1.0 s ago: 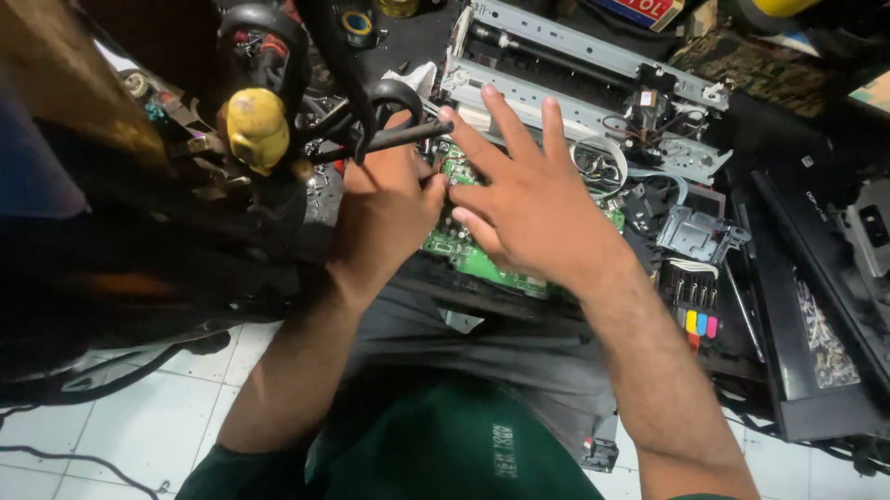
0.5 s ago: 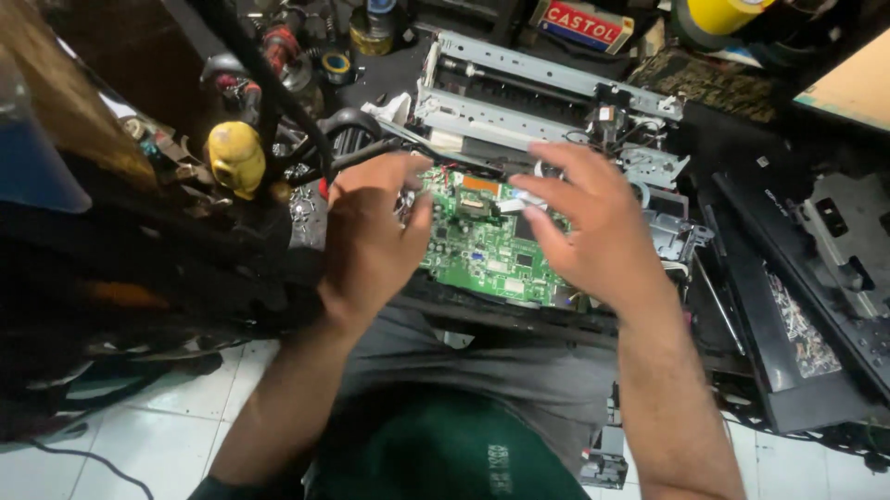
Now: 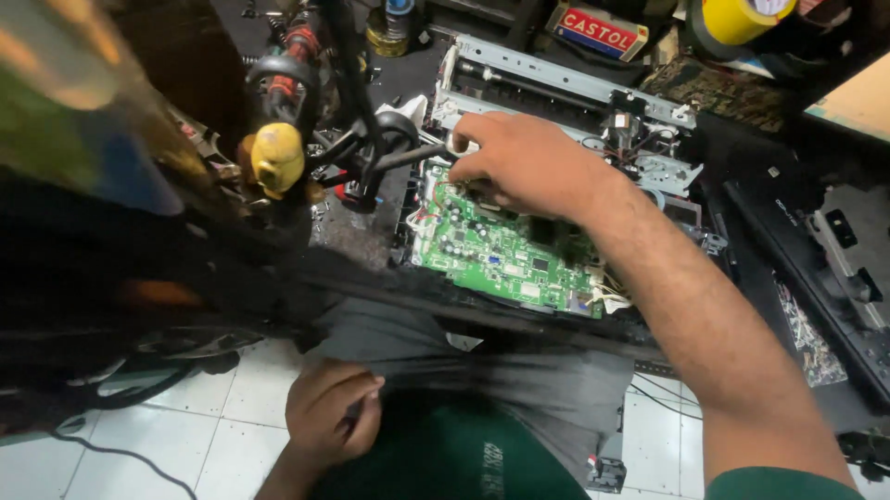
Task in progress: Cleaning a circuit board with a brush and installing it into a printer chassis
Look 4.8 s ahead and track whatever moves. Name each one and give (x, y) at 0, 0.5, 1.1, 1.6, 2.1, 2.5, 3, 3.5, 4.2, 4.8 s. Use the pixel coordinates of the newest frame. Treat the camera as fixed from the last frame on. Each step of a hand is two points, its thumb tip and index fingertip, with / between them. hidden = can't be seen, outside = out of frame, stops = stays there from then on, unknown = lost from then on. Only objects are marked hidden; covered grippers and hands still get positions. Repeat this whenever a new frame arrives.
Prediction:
left hand: (369, 386)/(378, 381) (378, 373)/(387, 363) (395, 310)/(400, 295) (400, 281)/(408, 270) (471, 283)/(445, 219) (481, 281)/(438, 210) (471, 275)/(436, 209) (469, 271)/(437, 209) (400, 261)/(401, 208) (404, 242)/(411, 221)
right hand: (494, 191)/(453, 180) (482, 192)/(462, 189) (477, 204)/(475, 178) (479, 232)/(477, 195) (477, 185)/(461, 168) (469, 189)/(466, 186) (486, 180)/(473, 190) (488, 187)/(465, 189) (625, 257)/(606, 183) (627, 330)/(621, 260)

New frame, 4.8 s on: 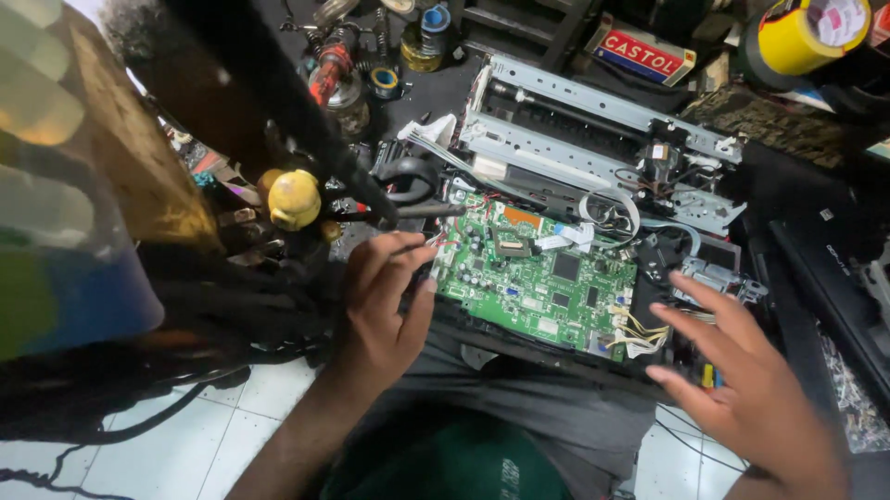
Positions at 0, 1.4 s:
left hand: (425, 275)/(434, 254) (707, 467)/(698, 460)
right hand: (654, 380)/(652, 307) (622, 328)/(639, 225)

